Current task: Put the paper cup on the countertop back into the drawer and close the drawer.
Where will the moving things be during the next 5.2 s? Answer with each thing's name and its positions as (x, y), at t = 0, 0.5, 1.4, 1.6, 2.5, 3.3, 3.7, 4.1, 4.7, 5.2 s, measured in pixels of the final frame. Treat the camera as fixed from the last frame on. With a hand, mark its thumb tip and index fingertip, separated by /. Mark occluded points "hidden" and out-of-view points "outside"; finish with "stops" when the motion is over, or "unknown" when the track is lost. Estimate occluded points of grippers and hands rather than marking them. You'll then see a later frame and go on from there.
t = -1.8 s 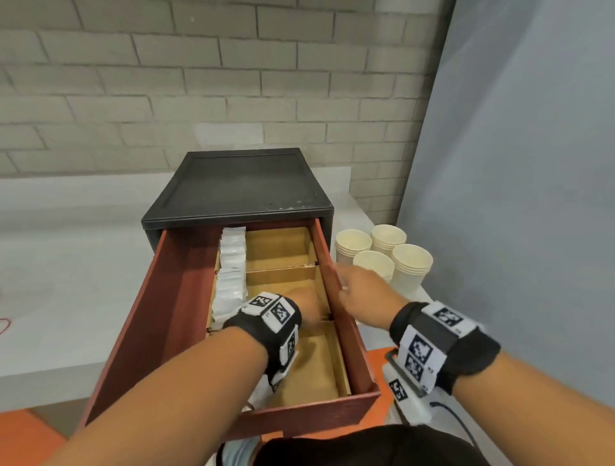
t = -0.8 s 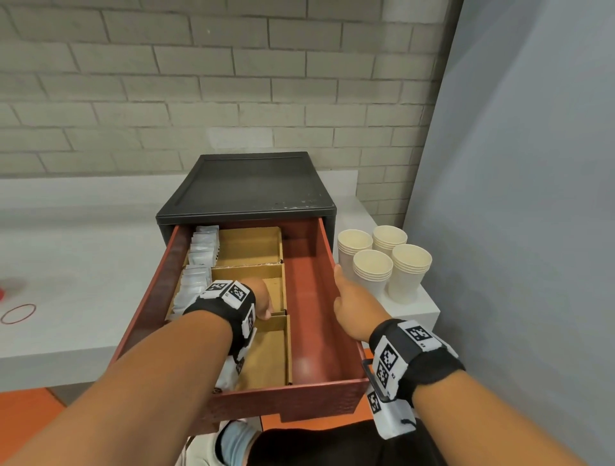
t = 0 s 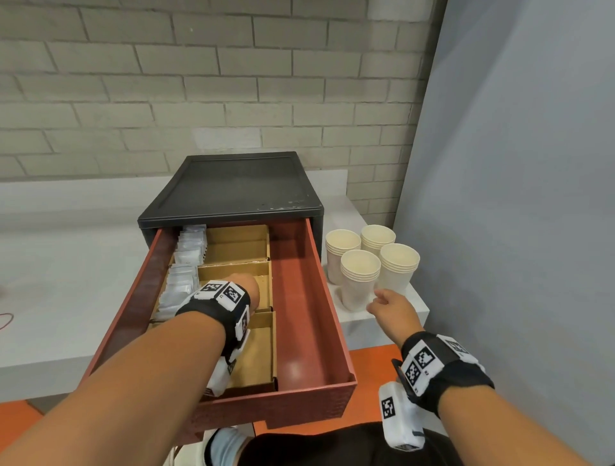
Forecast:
stack of white paper cups: (358, 280) (357, 274) (286, 215) (277, 234) (288, 242) (289, 236) (289, 233) (288, 229) (288, 224) (288, 224)
stack of white paper cups: (397, 268) (397, 268) (397, 268) (397, 268) (393, 267) (385, 257) (331, 219) (284, 232) (290, 252) (291, 251)
left hand: (243, 314)/(241, 309) (280, 277)/(278, 273) (312, 226)/(289, 201) (291, 251)/(272, 218) (282, 250)/(269, 243) (290, 263)/(288, 250) (334, 229)/(329, 208) (305, 247)/(289, 217) (287, 270)/(270, 249) (289, 267)/(278, 260)
right hand: (367, 305)/(372, 291) (338, 297)/(360, 277) (396, 254)/(415, 230) (398, 276)/(439, 255) (377, 285)/(402, 267) (369, 275)/(391, 254) (328, 238)/(336, 216) (350, 270)/(354, 262) (322, 273)/(340, 250) (313, 283)/(325, 259)

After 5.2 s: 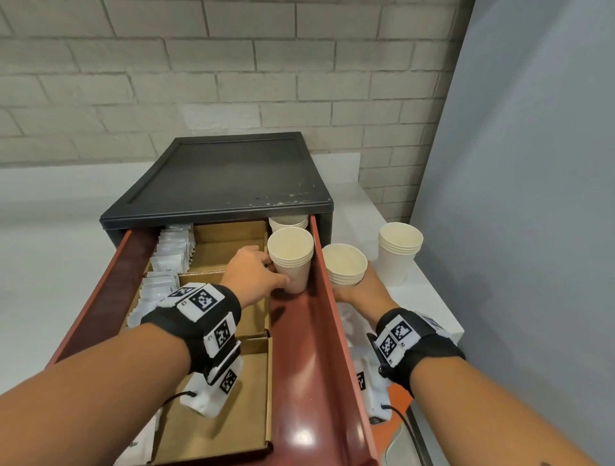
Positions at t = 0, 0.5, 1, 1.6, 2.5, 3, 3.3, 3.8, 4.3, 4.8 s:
stack of white paper cups: (291, 258) (278, 251) stops
stack of white paper cups: (344, 269) (383, 232) (291, 246) (293, 291) (291, 299) (272, 303) stops
stack of white paper cups: (398, 253) (398, 253) (398, 253) (396, 250) (375, 229) (297, 268) (301, 289) (320, 336) (319, 327) (306, 251)
left hand: (289, 277)/(277, 267) (320, 229)/(305, 195) (320, 252)/(306, 210) (301, 320)/(296, 275) (286, 309)/(272, 263) (309, 336)/(325, 255) (298, 359)/(320, 284) (299, 401)/(313, 324) (279, 365)/(284, 337) (198, 282)/(206, 282)
right hand: (320, 297)/(334, 264) (356, 251)/(374, 206) (404, 269)/(408, 257) (375, 263)/(404, 243) (351, 252)/(364, 207) (350, 294)/(334, 264) (345, 339)/(335, 326) (349, 337)/(328, 326) (351, 338)/(333, 333) (351, 338)/(337, 340)

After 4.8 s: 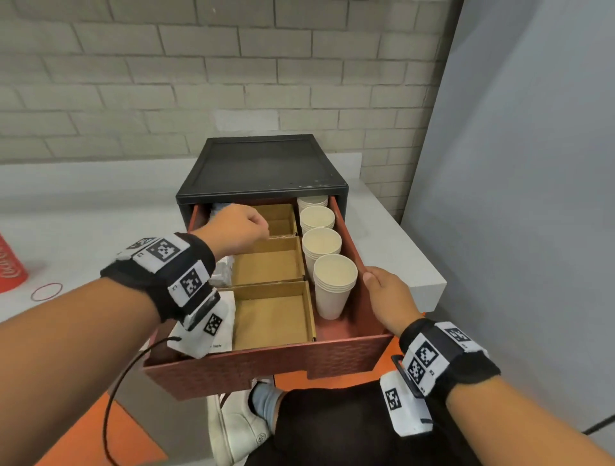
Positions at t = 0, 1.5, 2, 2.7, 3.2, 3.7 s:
red plastic drawer: (269, 293) (272, 279) (269, 266) (271, 247) (271, 238) (272, 234)
left hand: (268, 230)/(272, 231) (216, 339)/(186, 277) (226, 297)/(192, 242) (238, 244)/(200, 191) (238, 227)/(207, 183) (234, 224)/(205, 192)
right hand: (368, 271)/(357, 277) (328, 317)/(359, 255) (319, 284)/(350, 233) (309, 236)/(327, 185) (305, 217)/(322, 176) (312, 215)/(322, 183)

